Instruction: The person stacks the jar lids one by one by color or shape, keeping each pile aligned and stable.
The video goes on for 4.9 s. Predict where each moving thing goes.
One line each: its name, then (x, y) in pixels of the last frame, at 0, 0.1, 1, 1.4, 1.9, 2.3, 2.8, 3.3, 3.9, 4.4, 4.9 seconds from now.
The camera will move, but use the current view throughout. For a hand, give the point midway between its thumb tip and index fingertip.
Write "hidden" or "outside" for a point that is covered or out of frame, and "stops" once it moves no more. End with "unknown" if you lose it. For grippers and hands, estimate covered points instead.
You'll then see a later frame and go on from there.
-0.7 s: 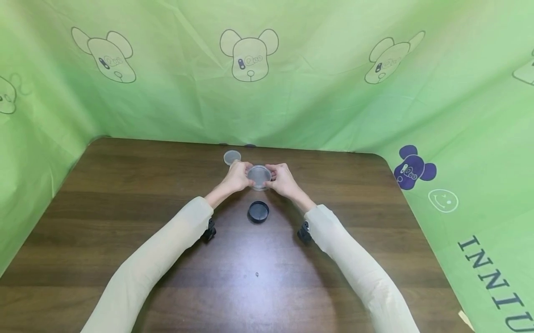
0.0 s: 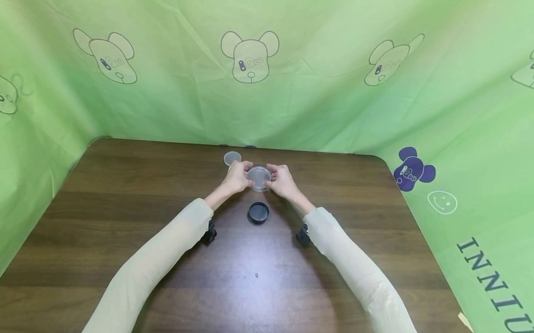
left hand: (267, 174) (268, 173) (247, 161) (240, 157) (242, 156) (242, 158) (243, 158) (244, 158) (246, 157) (251, 160) (254, 161)
right hand: (280, 174) (280, 174) (271, 162) (260, 158) (252, 154) (249, 157) (249, 157) (250, 157) (251, 156) (256, 159) (259, 160)

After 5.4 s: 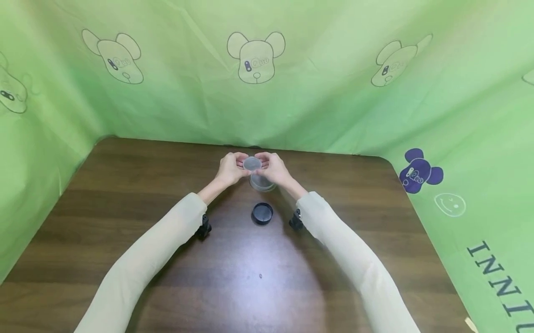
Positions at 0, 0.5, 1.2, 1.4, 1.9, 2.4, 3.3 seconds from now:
small translucent round lid: (252, 164) (260, 169) (263, 173) stops
left hand: (263, 164) (270, 170) (274, 173) stops
right hand: (269, 164) (277, 169) (281, 174) stops

